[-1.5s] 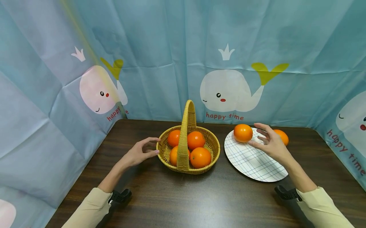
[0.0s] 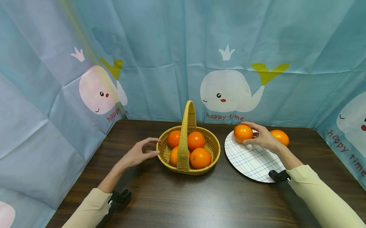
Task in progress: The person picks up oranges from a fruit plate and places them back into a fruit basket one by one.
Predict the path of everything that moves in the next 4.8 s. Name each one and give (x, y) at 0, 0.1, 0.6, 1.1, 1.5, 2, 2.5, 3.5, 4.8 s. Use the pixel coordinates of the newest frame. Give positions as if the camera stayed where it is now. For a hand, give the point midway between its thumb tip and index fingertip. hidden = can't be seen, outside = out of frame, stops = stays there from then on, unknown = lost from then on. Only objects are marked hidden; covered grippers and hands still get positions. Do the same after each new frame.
orange: (243, 133) (243, 133) (241, 133) (236, 129) (230, 128) (223, 130) (214, 135) (202, 139) (189, 138)
right hand: (240, 133) (240, 133) (238, 132) (233, 129) (228, 128) (221, 129) (213, 135) (201, 139) (221, 139)

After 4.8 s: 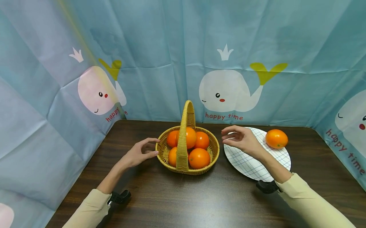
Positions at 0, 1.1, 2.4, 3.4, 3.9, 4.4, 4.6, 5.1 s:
orange: (277, 139) (277, 139) (275, 137) (260, 129) (245, 131) (230, 134) (225, 135) (215, 138)
right hand: (220, 138) (277, 130) (274, 136) (260, 129) (245, 130) (230, 134) (226, 135) (216, 138)

